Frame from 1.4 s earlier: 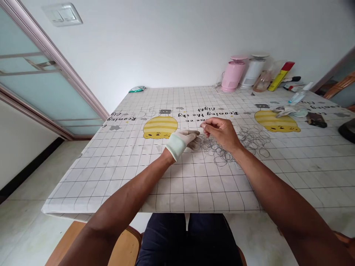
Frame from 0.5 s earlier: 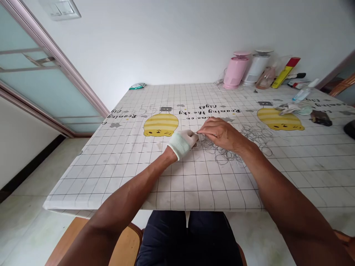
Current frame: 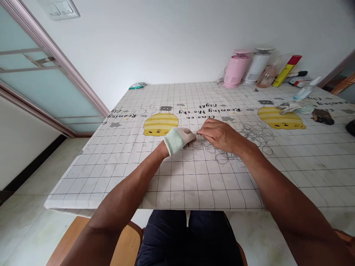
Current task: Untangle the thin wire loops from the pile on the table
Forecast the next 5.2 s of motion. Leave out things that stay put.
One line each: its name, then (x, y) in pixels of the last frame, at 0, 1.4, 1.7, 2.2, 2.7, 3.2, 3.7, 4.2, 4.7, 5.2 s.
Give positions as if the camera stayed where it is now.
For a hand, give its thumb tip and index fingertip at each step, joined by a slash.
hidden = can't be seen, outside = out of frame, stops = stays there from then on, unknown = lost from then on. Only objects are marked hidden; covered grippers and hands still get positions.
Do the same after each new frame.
left hand: (195, 137)/(195, 142) (195, 137)/(197, 141) (196, 136)/(197, 139) (195, 136)/(197, 140) (197, 138)/(197, 141) (200, 137)/(199, 141) (191, 129)/(192, 131) (194, 134)/(197, 138) (194, 136)/(196, 141) (194, 135)/(196, 142)
right hand: (203, 134)/(195, 139) (206, 130)/(199, 134) (210, 130)/(200, 132) (202, 133)/(203, 139) (200, 132)/(207, 141) (200, 133)/(199, 132) (196, 137)/(200, 141) (201, 130)/(194, 129) (202, 134)/(199, 138) (199, 132)/(204, 141)

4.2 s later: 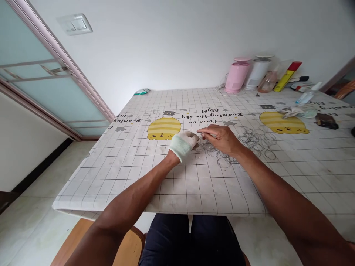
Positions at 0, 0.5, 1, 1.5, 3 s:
right hand: (203, 134)/(196, 133) (204, 138)/(201, 142) (201, 136)/(206, 145) (202, 137)/(201, 139) (210, 138)/(200, 141)

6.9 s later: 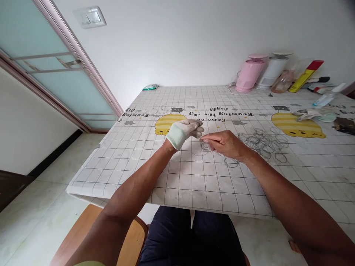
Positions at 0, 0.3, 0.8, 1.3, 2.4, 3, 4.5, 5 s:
thin wire loop: (201, 136) (204, 131) (210, 129) (201, 134) (200, 132) (202, 132) (211, 125) (212, 123)
left hand: (199, 122)/(201, 124) (198, 117)/(199, 120) (208, 132)/(207, 135) (200, 122)/(201, 125) (198, 121)/(198, 125) (197, 118)/(198, 122) (194, 118)/(196, 123) (208, 131)/(208, 134)
right hand: (205, 141)/(199, 143) (212, 135)/(205, 136) (218, 128)/(211, 131) (206, 141)/(203, 145) (203, 137)/(214, 144) (204, 131)/(206, 140) (215, 127)/(214, 131) (214, 124)/(212, 125)

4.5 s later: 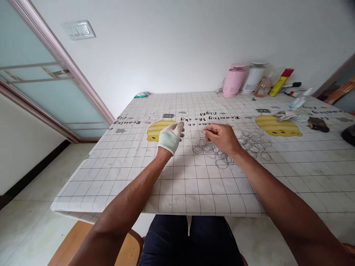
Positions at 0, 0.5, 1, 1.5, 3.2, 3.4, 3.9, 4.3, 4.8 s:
thin wire loop: (201, 130) (201, 128) (199, 135) (202, 131) (198, 123) (179, 122) (167, 117) (165, 118) hidden
left hand: (184, 124)/(186, 128) (199, 135)/(198, 138) (196, 137)/(198, 141) (197, 139)/(200, 143) (190, 142)/(190, 147) (187, 148)/(188, 149) (188, 148)/(189, 153) stops
right hand: (204, 131)/(203, 135) (203, 128)/(201, 130) (203, 130)/(201, 136) (211, 122)/(205, 137) (197, 121)/(199, 125) (179, 118)/(182, 121) (166, 114)/(168, 115) (163, 117)/(165, 116) (168, 116)/(171, 114)

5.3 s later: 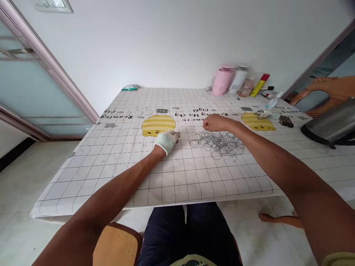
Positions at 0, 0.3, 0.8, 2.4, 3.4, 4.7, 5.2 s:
thin wire loop: hidden hidden (212, 123) (195, 135) (198, 129) stops
left hand: (178, 133)/(179, 140) (179, 134)/(179, 142) (180, 134)/(178, 142) (193, 129)/(194, 131) (190, 124)/(189, 128) (193, 126)/(194, 130) (198, 127)/(197, 137)
right hand: (206, 131)/(205, 130) (206, 132)/(205, 133) (215, 124)/(213, 125) (199, 137)/(201, 142) unknown

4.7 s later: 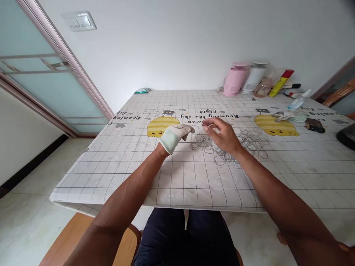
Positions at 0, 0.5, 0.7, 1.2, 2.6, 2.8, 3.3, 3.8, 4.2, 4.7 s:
thin wire loop: (197, 130) (198, 132) (198, 133) (200, 133) (199, 138) (200, 136) (195, 139) (203, 136) (203, 133) (208, 125)
left hand: (192, 128)/(193, 132) (197, 129)/(196, 139) (197, 130)/(196, 141) (198, 130)/(198, 142) (200, 139)/(196, 145) (196, 134)/(196, 140) (196, 129)/(195, 137) (204, 140)/(204, 145) (205, 141)/(206, 143) (198, 132)/(199, 136)
right hand: (205, 128)/(203, 125) (201, 131)/(199, 137) (202, 131)/(199, 138) (206, 127)/(203, 129) (202, 139)/(197, 140) (205, 134)/(201, 130) (197, 142)/(196, 146) (204, 133)/(202, 139) (204, 128)/(207, 138) (207, 125)/(215, 141)

